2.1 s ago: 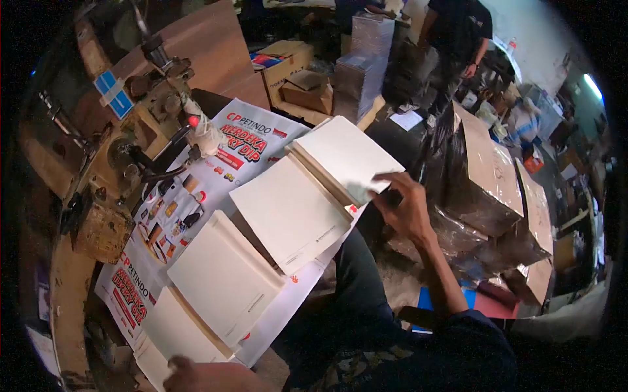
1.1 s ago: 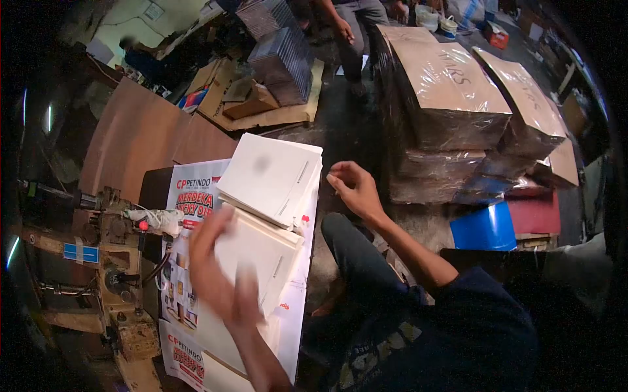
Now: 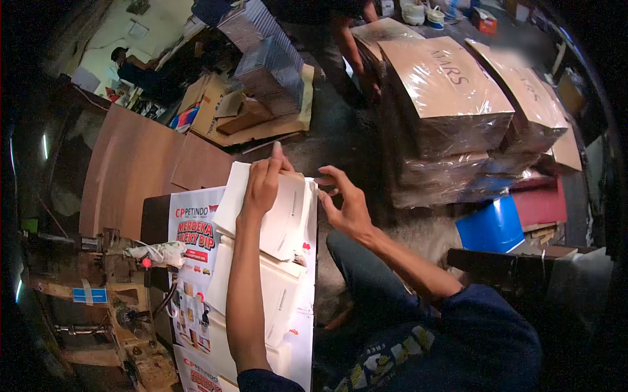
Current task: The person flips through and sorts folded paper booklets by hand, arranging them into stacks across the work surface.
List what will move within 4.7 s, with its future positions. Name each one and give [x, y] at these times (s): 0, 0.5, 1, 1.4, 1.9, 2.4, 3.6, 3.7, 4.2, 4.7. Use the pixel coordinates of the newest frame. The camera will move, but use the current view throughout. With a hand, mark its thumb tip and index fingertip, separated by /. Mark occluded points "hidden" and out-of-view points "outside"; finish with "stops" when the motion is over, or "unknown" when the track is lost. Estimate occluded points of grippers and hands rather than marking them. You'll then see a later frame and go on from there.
thick stack of folded cream sheets: [273, 210] [271, 207] [265, 207] [261, 209] [258, 214] [260, 211] [257, 209] [253, 208] [269, 198] [293, 200]
left hand: [278, 147]/[287, 169] [221, 189]/[209, 186] [224, 228]/[238, 215] [228, 230]/[242, 216] [230, 236]/[245, 219] [232, 240]/[246, 222] [232, 240]/[246, 224] [227, 242]/[238, 226] [220, 235]/[237, 219] [252, 218]/[253, 217]
right hand: [325, 192]/[326, 166] [325, 188]/[315, 174] [294, 187]/[305, 175] [288, 188]/[309, 179] [270, 202]/[299, 186] [266, 185]/[294, 180] [271, 194]/[284, 173] [269, 187]/[273, 184] [304, 172]/[297, 178] [325, 190]/[332, 189]

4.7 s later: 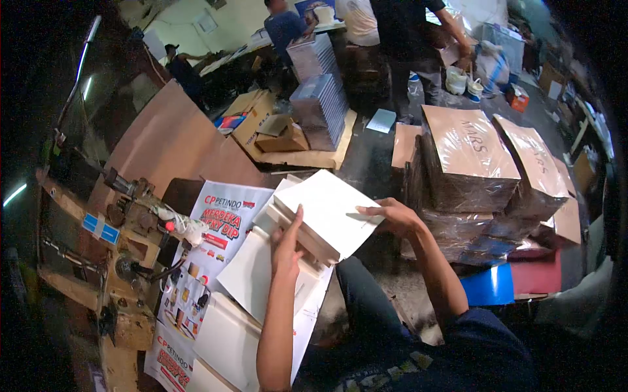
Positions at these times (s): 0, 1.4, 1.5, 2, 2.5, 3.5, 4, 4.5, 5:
thick stack of folded cream sheets: [327, 215] [291, 183] [290, 181] [291, 180] [291, 182] [282, 185] [297, 213] [294, 217] [292, 216]
left hand: [300, 211]/[292, 216] [289, 200]/[275, 182] [283, 202]/[274, 185] [247, 161]/[260, 158] [278, 192]/[274, 178] [272, 186]/[258, 195] [309, 230]/[293, 216] [312, 234]/[292, 215] [336, 298]/[324, 289]
right hand: [362, 207]/[363, 213] [308, 186]/[320, 151] [309, 184]/[320, 154] [309, 186]/[316, 160] [322, 182]/[335, 141] [314, 183]/[319, 179] [318, 201]/[331, 201] [299, 201]/[305, 174] [281, 236]/[289, 218]

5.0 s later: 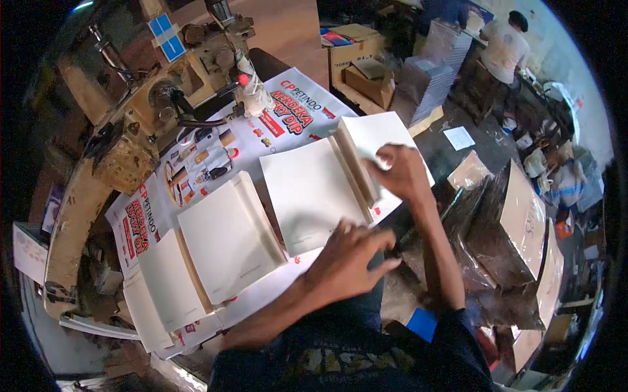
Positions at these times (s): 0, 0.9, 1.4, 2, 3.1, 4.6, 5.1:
folded cream paper booklet: hidden [375, 139] [357, 139] [176, 273] [144, 311] [135, 308] [135, 308]
folded cream paper booklet: hidden hidden hidden hidden hidden [319, 210] [237, 230]
left hand: [394, 261]/[388, 244] [349, 327]/[354, 308] [357, 226]/[327, 175] [141, 291]/[129, 271] [150, 261]/[134, 251] [238, 265]/[227, 260] [202, 319]/[177, 283]
right hand: [366, 165]/[381, 155] [368, 171]/[377, 166] [423, 145]/[428, 133] [196, 297]/[196, 283] [225, 270]/[223, 250] [352, 189]/[365, 182] [262, 220]/[262, 203]

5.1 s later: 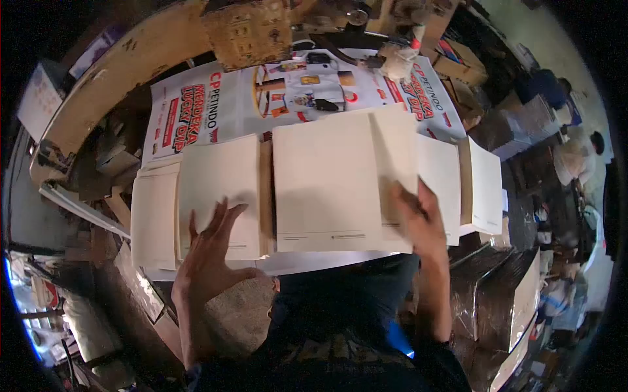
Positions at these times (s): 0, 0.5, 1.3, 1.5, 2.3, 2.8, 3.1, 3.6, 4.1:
folded cream paper booklet: [353, 182] [314, 181] [343, 196] [445, 220] [429, 191] [398, 182] [333, 188] [228, 201] [154, 213]
left hand: [259, 266]/[247, 208] [154, 229]/[159, 217] [306, 220]/[271, 166] [433, 209]/[431, 176] [367, 252]/[365, 216] [259, 255]/[254, 227] [219, 249]/[213, 235] [175, 218]/[172, 217] [136, 223]/[122, 214]
right hand: [396, 189]/[397, 171] [333, 195]/[339, 175] [408, 222]/[399, 192] [468, 255]/[462, 247] [476, 207]/[471, 201] [430, 201]/[426, 179] [374, 186]/[380, 179] [232, 214]/[251, 179] [293, 253]/[292, 214]

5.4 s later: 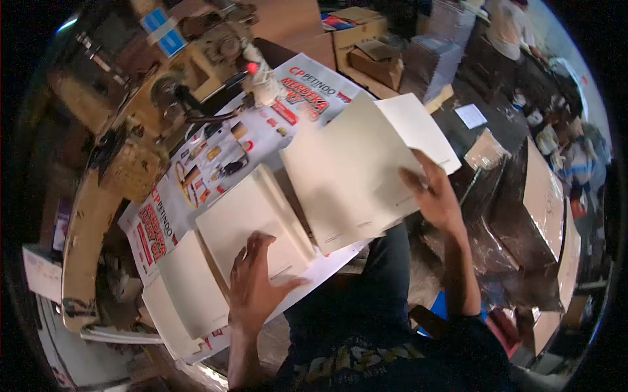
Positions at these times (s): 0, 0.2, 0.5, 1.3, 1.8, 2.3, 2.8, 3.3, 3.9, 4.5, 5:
folded cream paper booklet: [353, 171] [346, 184] [340, 179] [221, 252] [148, 310] [393, 166] [420, 173] [341, 185] [252, 238] [224, 238] [150, 319]
left hand: [304, 270]/[274, 241] [283, 276]/[258, 255] [222, 284]/[220, 282] [159, 339]/[157, 330] [162, 323]/[143, 311] [327, 207]/[312, 197] [340, 210]/[332, 215] [284, 275]/[271, 258] [224, 323]/[201, 294] [165, 329]/[164, 325] [168, 323]/[171, 322]
right hand: [404, 171]/[405, 149] [392, 173]/[391, 168] [356, 188]/[361, 166] [246, 266]/[252, 229] [195, 298]/[191, 278] [426, 196]/[429, 190] [448, 187]/[456, 171] [375, 170]/[376, 166] [284, 224]/[288, 211] [239, 255]/[236, 228] [188, 316]/[183, 294]

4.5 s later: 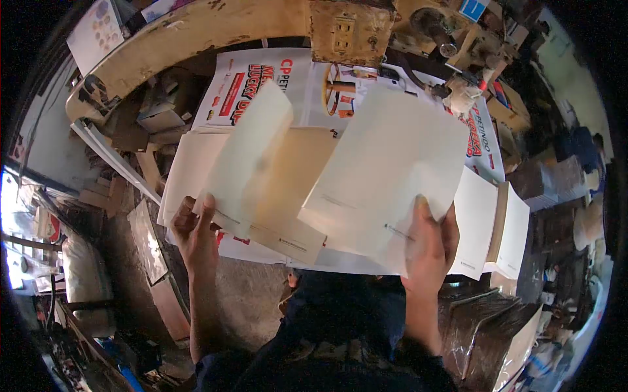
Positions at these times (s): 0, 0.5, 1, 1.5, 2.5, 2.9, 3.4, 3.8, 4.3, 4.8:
folded cream paper booklet: [385, 176] [259, 185] [198, 180] [208, 168] stops
folded cream paper booklet: hidden hidden hidden hidden [521, 235] [511, 236] [534, 244] [469, 226] [450, 209] [381, 196]
folded cream paper sheet: hidden hidden [466, 221] [466, 221] [466, 221] [471, 219] [431, 186] hidden hidden hidden
folded cream paper sheet: hidden hidden [382, 189] [382, 189] [382, 189] [382, 189] [382, 188] [381, 187] [326, 170] hidden
left hand: [209, 198]/[207, 191] [213, 193]/[212, 193] [166, 190]/[160, 179] [208, 205]/[189, 187] [463, 272]/[469, 243] [486, 271]/[484, 258] [436, 247]/[434, 241] [410, 248]/[409, 225] [303, 228]/[300, 214] [264, 220]/[261, 208]
right hand: [411, 211]/[430, 189] [266, 210]/[275, 182] [263, 272]/[257, 250] [373, 293]/[371, 275] [525, 250]/[538, 252] [520, 264]/[526, 264] [544, 266]/[547, 256] [503, 238]/[496, 232] [470, 224]/[475, 208] [414, 196]/[409, 186]

